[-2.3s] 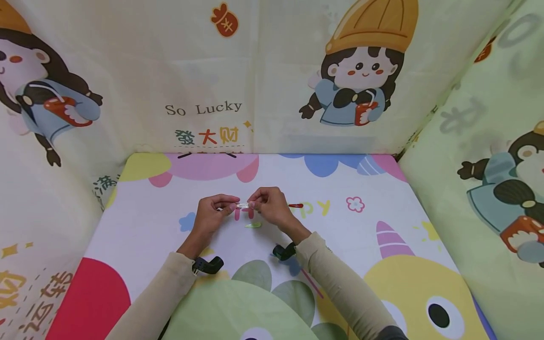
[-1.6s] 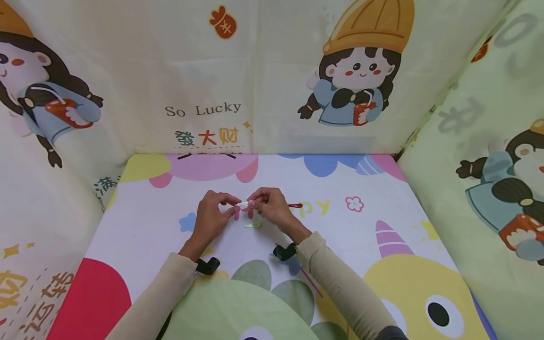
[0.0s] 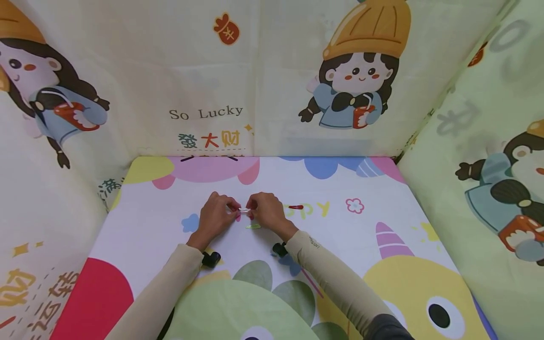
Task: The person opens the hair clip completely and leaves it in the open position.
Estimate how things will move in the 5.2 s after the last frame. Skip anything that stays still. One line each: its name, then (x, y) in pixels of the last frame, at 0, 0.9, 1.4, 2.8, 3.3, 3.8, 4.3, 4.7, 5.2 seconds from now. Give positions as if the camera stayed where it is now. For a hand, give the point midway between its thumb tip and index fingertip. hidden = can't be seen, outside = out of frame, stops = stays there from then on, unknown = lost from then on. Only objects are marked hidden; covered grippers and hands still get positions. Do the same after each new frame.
yellow-green hair clip: (254, 227) (254, 227) (254, 227) (253, 226) (251, 219) stops
left hand: (237, 212) (237, 213) (234, 214) (246, 227) (244, 220) stops
right hand: (248, 212) (248, 213) (254, 213) (256, 227) (254, 218) (252, 213) stops

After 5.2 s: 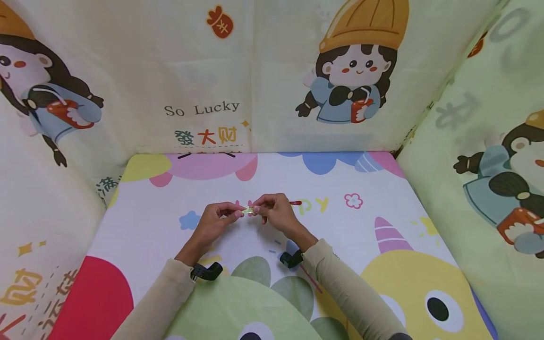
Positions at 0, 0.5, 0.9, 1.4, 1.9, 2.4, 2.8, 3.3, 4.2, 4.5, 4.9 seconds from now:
yellow-green hair clip: (247, 212) (247, 211) (246, 212) (246, 209) (246, 211) (248, 211) (248, 214) (251, 217) stops
right hand: (250, 208) (249, 208) (249, 209) (248, 207) (247, 209) (247, 214) (249, 215) (252, 219) (253, 223) (254, 221) (264, 210)

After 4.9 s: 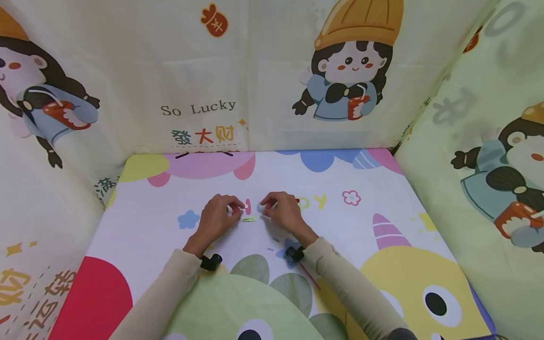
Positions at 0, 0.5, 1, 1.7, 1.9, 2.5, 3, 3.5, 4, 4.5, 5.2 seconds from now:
left hand: (240, 211) (251, 203) (259, 200) (264, 202) (263, 202) (261, 198) (261, 195) (261, 196) (261, 196) (262, 197) (265, 201)
right hand: (262, 209) (271, 202) (274, 198) (274, 201) (274, 202) (271, 198) (270, 196) (271, 196) (271, 196) (271, 196) (271, 200)

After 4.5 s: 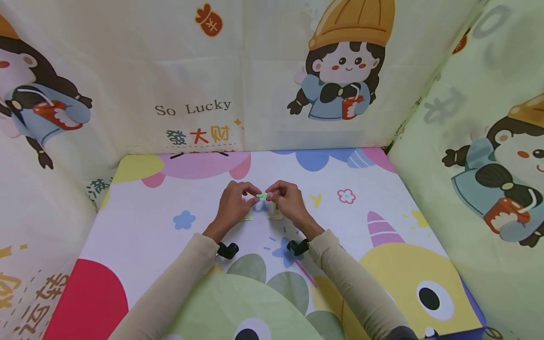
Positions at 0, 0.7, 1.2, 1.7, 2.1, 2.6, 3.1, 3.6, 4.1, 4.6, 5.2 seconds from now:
pale pink hair clip: (275, 217) (275, 217) (275, 217) (275, 217) (275, 217) (275, 217) (275, 217) (275, 215) (273, 210) (271, 203) (270, 201)
left hand: (258, 196) (260, 200) (260, 202) (261, 204) (260, 205) (257, 203) (268, 214) (269, 218) (268, 211) (267, 202) (266, 200)
right hand: (267, 195) (267, 199) (269, 202) (268, 204) (268, 204) (273, 204) (278, 214) (277, 218) (277, 210) (274, 203) (274, 201)

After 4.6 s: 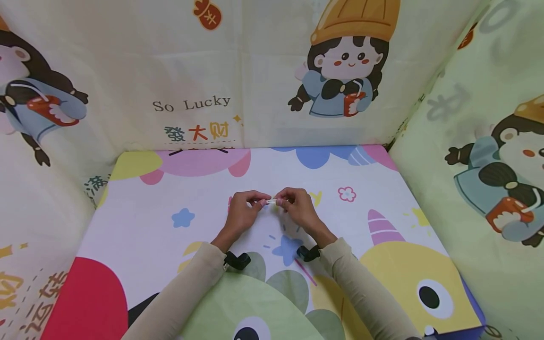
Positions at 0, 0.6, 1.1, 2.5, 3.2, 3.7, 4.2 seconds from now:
left hand: (267, 200) (266, 198) (266, 203) (267, 208) (282, 195) stops
right hand: (275, 202) (274, 200) (273, 203) (278, 207) (294, 196) (292, 198) (291, 194)

